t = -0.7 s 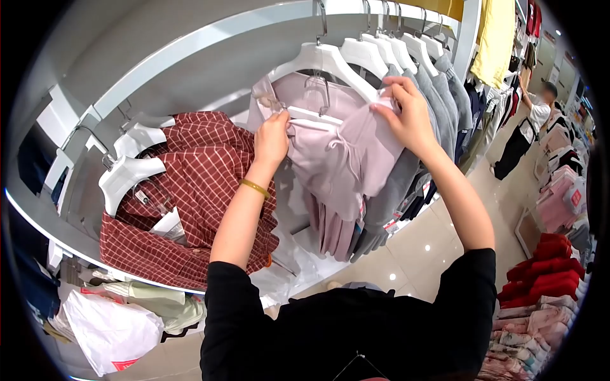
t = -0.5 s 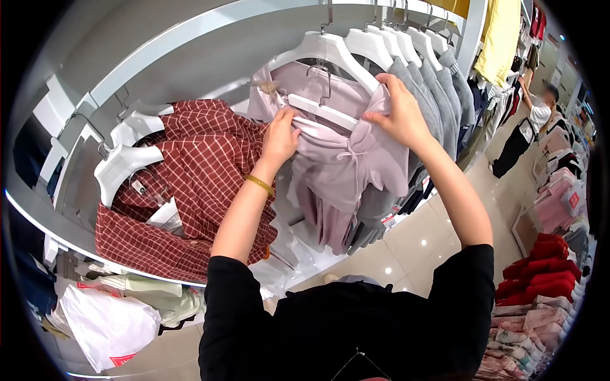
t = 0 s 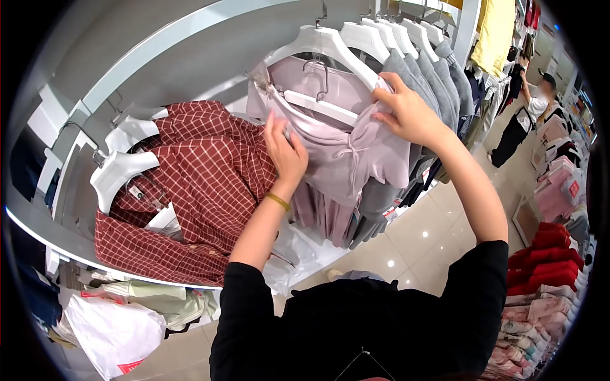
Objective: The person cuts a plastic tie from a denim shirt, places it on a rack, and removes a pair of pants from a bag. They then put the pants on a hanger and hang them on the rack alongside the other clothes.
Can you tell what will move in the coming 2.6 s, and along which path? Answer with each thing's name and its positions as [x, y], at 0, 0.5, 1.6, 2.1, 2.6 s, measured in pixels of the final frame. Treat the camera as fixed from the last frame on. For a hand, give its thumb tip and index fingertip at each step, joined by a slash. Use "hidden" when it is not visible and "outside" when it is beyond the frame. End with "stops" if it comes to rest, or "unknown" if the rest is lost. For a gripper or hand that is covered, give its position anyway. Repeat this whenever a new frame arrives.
left hand: [293, 131]/[280, 116] [263, 75]/[253, 69] [249, 41]/[249, 48] [384, 250]/[376, 236] [368, 248]/[351, 219]
right hand: [379, 112]/[377, 98] [386, 100]/[391, 90] [335, 123]/[338, 96] [415, 167]/[432, 165] [354, 231]/[350, 229]

